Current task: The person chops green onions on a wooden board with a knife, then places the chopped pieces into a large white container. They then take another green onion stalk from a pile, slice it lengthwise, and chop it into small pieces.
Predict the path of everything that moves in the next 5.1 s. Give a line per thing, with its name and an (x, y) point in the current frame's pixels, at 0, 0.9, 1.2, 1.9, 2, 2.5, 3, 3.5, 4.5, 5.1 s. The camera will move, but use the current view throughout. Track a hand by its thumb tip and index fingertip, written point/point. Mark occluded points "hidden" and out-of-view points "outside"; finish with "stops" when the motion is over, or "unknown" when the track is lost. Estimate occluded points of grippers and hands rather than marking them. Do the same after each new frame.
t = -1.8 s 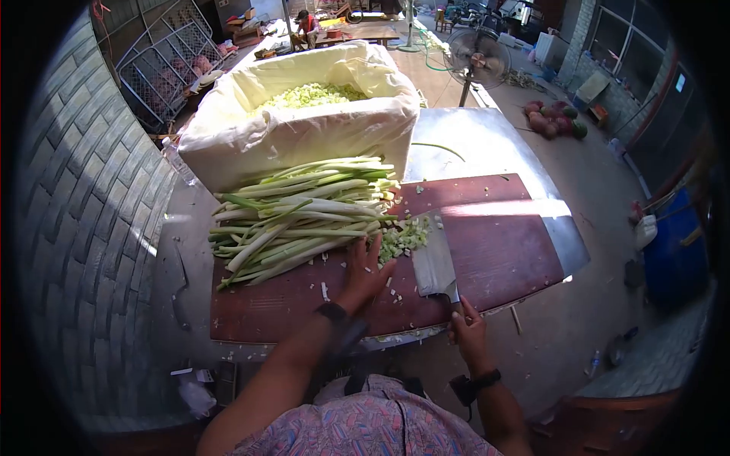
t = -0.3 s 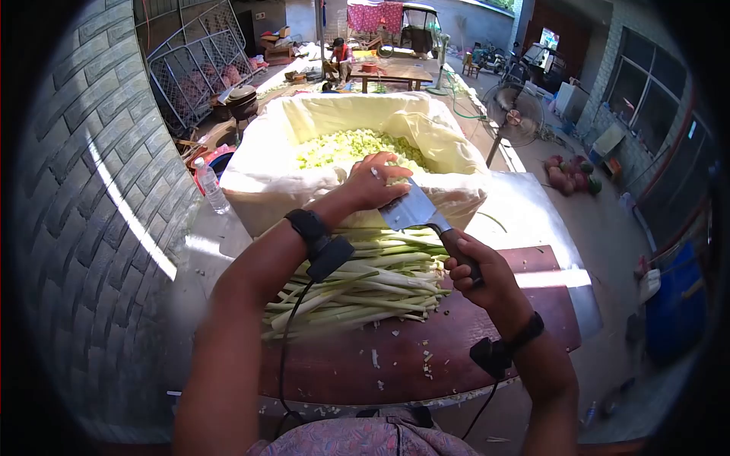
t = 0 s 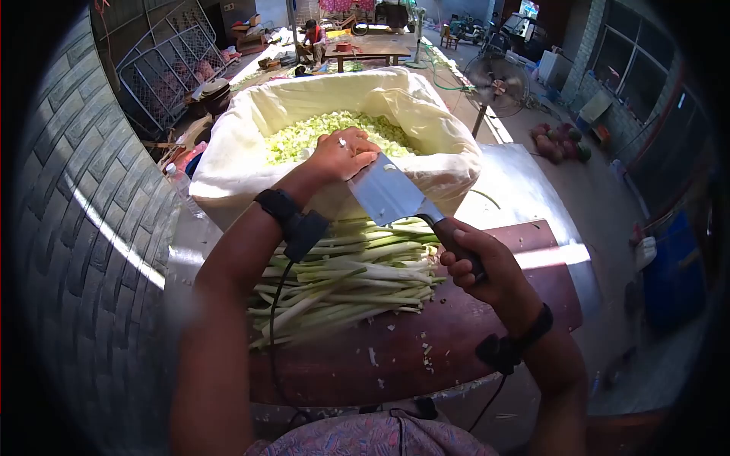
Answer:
steel cleaver with dark handle: (394, 196) (498, 238) (535, 305) (527, 325) (528, 327) (526, 329) (510, 347) (509, 349) (502, 346) (493, 344)
short green onion stalk: hidden hidden (382, 279) (510, 298) (482, 333) (451, 352) (461, 354) stops
left hand: (372, 158)/(376, 150) (372, 212)/(369, 203) (354, 292)/(353, 272) (478, 296)/(476, 284) (466, 328)/(463, 319) (454, 349)/(455, 329) (472, 363)/(473, 338) (480, 363)/(477, 336) (481, 360)/(478, 335) (482, 362)/(470, 334)
right hand: (458, 231)/(439, 218) (537, 305)/(532, 282) (551, 355)/(553, 337) (535, 370)/(531, 364) (534, 371)/(531, 369) (535, 370)/(532, 356) (528, 389)/(526, 373) (528, 391)/(524, 376) (522, 386)/(518, 371) (512, 383)/(508, 367)

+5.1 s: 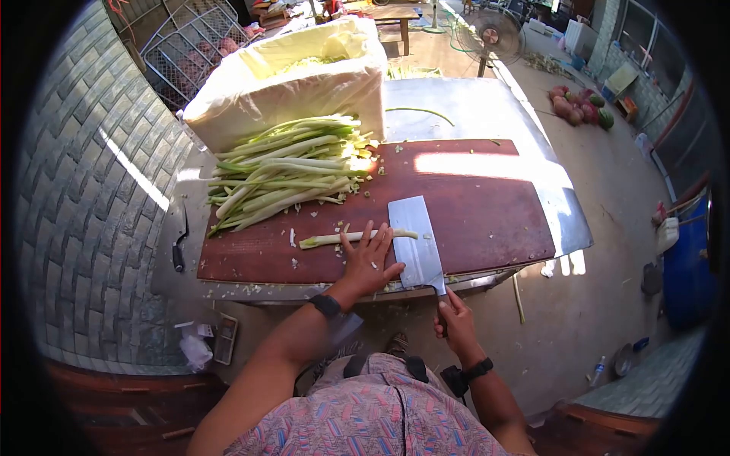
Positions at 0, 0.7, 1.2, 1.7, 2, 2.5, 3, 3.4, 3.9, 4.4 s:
steel cleaver with dark handle: (417, 249) (390, 252) (370, 253) (340, 257) (349, 275) (426, 309) (422, 292) (397, 281) (414, 268) (415, 287)
short green onion stalk: (358, 237) (355, 237) (354, 238) (355, 241) (357, 238) (359, 230) (357, 212) stops
long green onion stalk: hidden hidden hidden hidden hidden (275, 211) (280, 209) (275, 214) (292, 249) (300, 255)
left hand: (402, 266)/(388, 230) (379, 265)/(369, 230) (347, 260)/(331, 228) (347, 261)/(336, 232) (337, 241)/(338, 233) (354, 238)/(354, 225) (298, 208)/(299, 200) (296, 207)/(298, 202) (318, 258)/(324, 248) (367, 287)/(370, 254)
right hand: (440, 304)/(442, 287) (413, 305)/(417, 288) (394, 309)/(400, 291) (357, 306)/(362, 289) (373, 327)/(378, 307) (440, 376)/(448, 356) (441, 356)/(448, 337) (424, 341)/(429, 322) (434, 327)/(440, 309) (436, 349)/(440, 331)

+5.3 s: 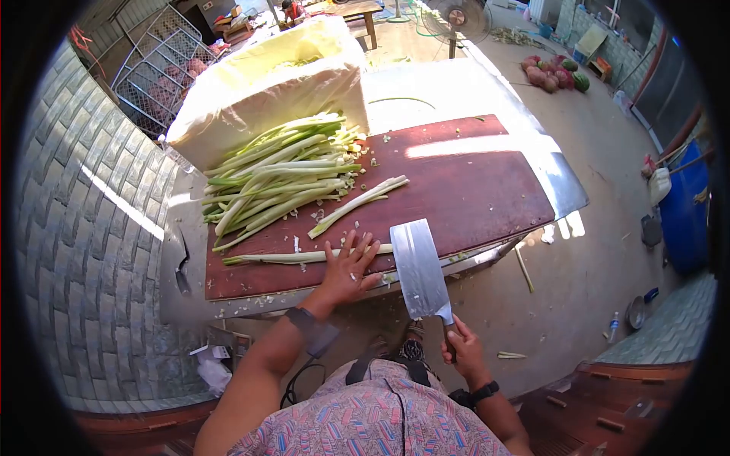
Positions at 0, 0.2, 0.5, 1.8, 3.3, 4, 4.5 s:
steel cleaver with dark handle: (420, 274) (414, 267) (407, 275) (365, 277) (273, 260) (385, 310) (411, 300)
long green onion stalk: (306, 257) (306, 257) (305, 257) (300, 258) (302, 256) (311, 256) (337, 246)
right hand: (448, 333)/(450, 314) (441, 327)/(444, 306) (427, 335)/(433, 314) (385, 339)/(393, 319) (296, 308)/(302, 291) (408, 375)/(417, 353) (426, 373)/(441, 349)

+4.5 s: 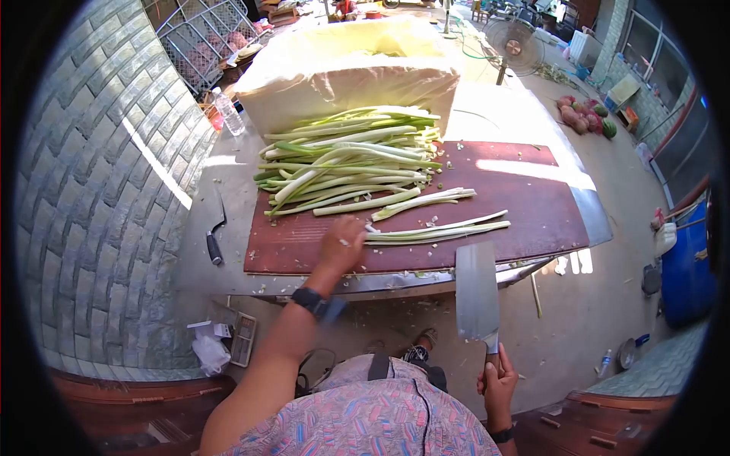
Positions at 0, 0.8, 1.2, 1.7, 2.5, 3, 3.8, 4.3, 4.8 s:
steel cleaver with dark handle: (478, 296) (388, 274) (389, 257) (499, 268) (457, 248) (512, 236) (513, 221) (506, 215) (509, 219)
short green onion stalk: (422, 202) (422, 202) (422, 202) (422, 202) (422, 202) (422, 202) (422, 202) (414, 225) (426, 224)
long green onion stalk: (416, 236) (414, 236) (415, 236) (415, 234) (421, 242) (441, 231) (431, 227) (418, 232) (427, 230)
left hand: (363, 233)/(362, 226) (353, 241)/(349, 238) (364, 285)/(364, 281) (432, 249)/(437, 229) (435, 240)/(434, 235) (469, 218)/(468, 214) (460, 227)/(465, 210) (456, 228)/(453, 205) (462, 230)/(465, 205)
right hand: (486, 365)/(498, 344) (422, 336)/(428, 311) (418, 323)/(425, 301) (503, 348)/(520, 326) (484, 316)/(486, 288) (536, 313)/(546, 288) (536, 281)/(544, 259) (526, 272)/(536, 250) (526, 284)/(532, 263)

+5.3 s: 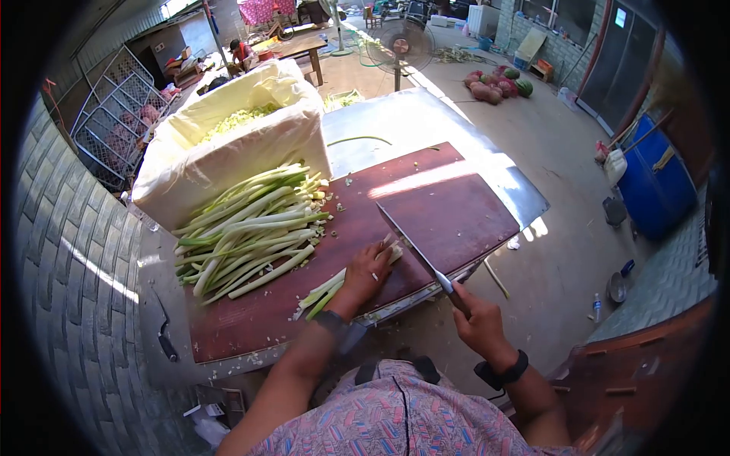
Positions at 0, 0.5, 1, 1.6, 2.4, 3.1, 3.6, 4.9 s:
steel cleaver with dark handle: (415, 250) (404, 254) (405, 236) (404, 255) (386, 243) (386, 255) (385, 251) (378, 239)
right hand: (455, 310)/(455, 281) (447, 312)/(443, 285) (439, 290)/(440, 267) (451, 317)/(449, 294) (427, 295)/(423, 273) (428, 313)/(422, 289) (433, 308)/(429, 284) (419, 294)/(415, 272)

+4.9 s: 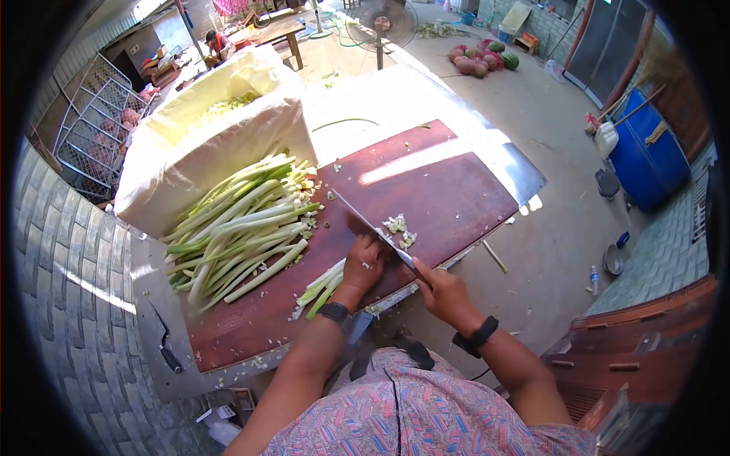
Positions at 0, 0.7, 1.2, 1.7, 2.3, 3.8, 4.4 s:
steel cleaver with dark handle: (374, 229) (393, 250) (387, 228) (396, 256) (375, 233) (391, 257) (368, 232)
short green onion stalk: (339, 267) (340, 266) (332, 273) (332, 272) (330, 272) (331, 272) (325, 277)
long green onion stalk: (339, 279) (339, 278) (334, 285) (333, 285) (331, 285) (331, 284) (325, 288)
right hand: (421, 283)/(416, 261) (440, 309)/(436, 283) (424, 279)/(423, 256) (446, 316)/(441, 291) (419, 286)/(416, 263) (440, 314)/(435, 288) (409, 278)/(404, 250)

